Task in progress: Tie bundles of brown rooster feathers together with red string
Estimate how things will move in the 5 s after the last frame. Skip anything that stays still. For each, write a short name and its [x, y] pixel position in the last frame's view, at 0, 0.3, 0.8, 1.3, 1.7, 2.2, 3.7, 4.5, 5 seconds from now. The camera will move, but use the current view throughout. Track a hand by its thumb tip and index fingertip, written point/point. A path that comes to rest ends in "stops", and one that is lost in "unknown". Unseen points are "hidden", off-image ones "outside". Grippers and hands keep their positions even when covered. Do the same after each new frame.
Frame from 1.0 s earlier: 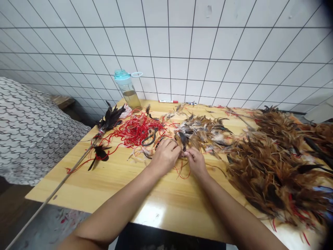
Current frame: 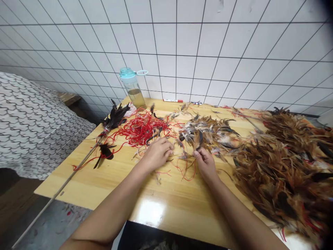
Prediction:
left hand: [171, 150]/[172, 151] [173, 157]/[174, 154] [178, 156]/[179, 155] [169, 153]/[172, 155] [160, 138]/[163, 141] [181, 143]/[183, 142] [191, 151]/[189, 150] [176, 135]/[175, 137] [147, 136]/[156, 131]
right hand: [195, 152]/[195, 157] [195, 153]/[195, 159] [194, 153]/[194, 159] [195, 153]/[195, 159] [194, 153]/[194, 159] [197, 153]/[196, 159] [192, 154]/[193, 160] [202, 150]/[200, 155] [199, 152]/[197, 157]

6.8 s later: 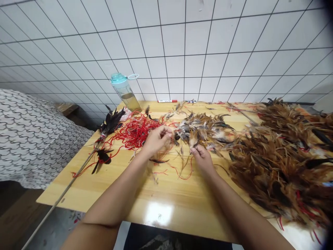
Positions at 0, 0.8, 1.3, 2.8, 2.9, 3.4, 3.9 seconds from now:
small bunch of brown feathers: [193, 139] [194, 137] [192, 139] [187, 141] [186, 141] [192, 138] [192, 139]
left hand: [172, 137]/[172, 135] [175, 137]/[174, 137] [163, 135]/[165, 132] [183, 151]/[182, 152] [183, 151]/[182, 151] [164, 135]/[165, 135] [165, 151]/[161, 151]
right hand: [192, 149]/[191, 153] [193, 148]/[192, 153] [192, 149]/[191, 154] [185, 153]/[186, 158] [185, 153]/[186, 158] [192, 149]/[192, 154] [191, 149]/[191, 154]

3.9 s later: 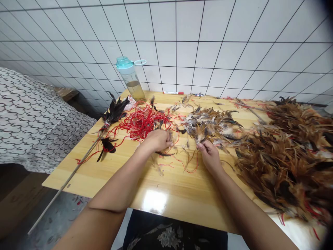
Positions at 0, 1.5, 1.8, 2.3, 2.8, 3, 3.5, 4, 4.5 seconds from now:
small bunch of brown feathers: [200, 133] [198, 133] [197, 134] [199, 134] [199, 134] [199, 135] [194, 137] [194, 136] [197, 135]
left hand: [171, 144]/[167, 144] [193, 142]/[191, 140] [193, 143]/[192, 142] [174, 135]/[173, 137] [173, 142]/[177, 143] [176, 139]/[178, 140] [187, 144]/[186, 145] [190, 144]/[188, 145] [194, 145]/[191, 147]
right hand: [199, 144]/[198, 149] [197, 144]/[197, 150] [194, 145]/[196, 151] [197, 144]/[199, 151] [197, 144]/[199, 151] [197, 144]/[199, 151] [194, 146]/[194, 152] [192, 146]/[193, 152] [196, 145]/[196, 151]

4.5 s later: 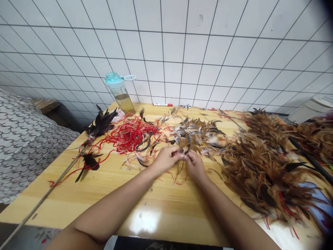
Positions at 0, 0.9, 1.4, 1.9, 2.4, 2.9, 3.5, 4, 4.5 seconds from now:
left hand: [182, 155]/[180, 157] [182, 153]/[178, 156] [183, 154]/[181, 155] [184, 154]/[182, 156] [185, 155]/[184, 155] [186, 157]/[183, 157] [187, 156]/[187, 155] [185, 153]/[183, 154] [182, 154]/[179, 156]
right hand: [184, 155]/[185, 161] [181, 159]/[179, 160] [184, 160]/[180, 162] stops

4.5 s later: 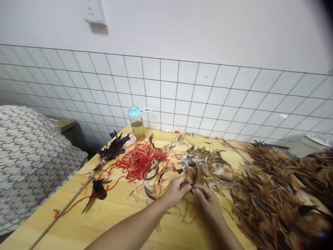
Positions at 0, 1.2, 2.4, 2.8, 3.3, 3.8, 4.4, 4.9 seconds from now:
small bunch of brown feathers: [194, 176] [199, 176] [202, 173] stops
left hand: [190, 187]/[187, 189] [199, 189]/[195, 188] [198, 179]/[192, 180] [197, 183]/[193, 183] [177, 166]/[178, 166] [179, 172]/[179, 170] [176, 169]/[179, 170] [186, 177]/[188, 179]
right hand: [196, 190]/[193, 188] [198, 190]/[196, 199] [202, 183]/[198, 189] [196, 185]/[195, 192] [200, 184]/[198, 189] stops

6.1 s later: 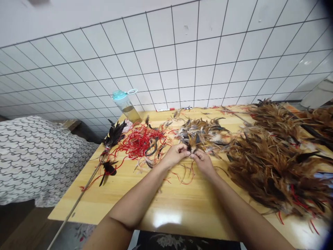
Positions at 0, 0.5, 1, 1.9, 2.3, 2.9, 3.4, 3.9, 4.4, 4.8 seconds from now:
left hand: [189, 152]/[186, 152] [172, 149]/[174, 149] [175, 149]/[177, 151] [188, 154]/[188, 154] [177, 145]/[179, 145] [176, 147]/[179, 148] [190, 151]/[189, 151] [171, 141]/[172, 142] [169, 141]/[172, 141] [170, 140]/[172, 139]
right hand: [190, 154]/[192, 160] [195, 151]/[193, 155] [194, 152]/[193, 156] [188, 155]/[189, 161] [197, 149]/[195, 152] [197, 149]/[196, 153] [193, 152]/[194, 159] [198, 149]/[196, 154] stops

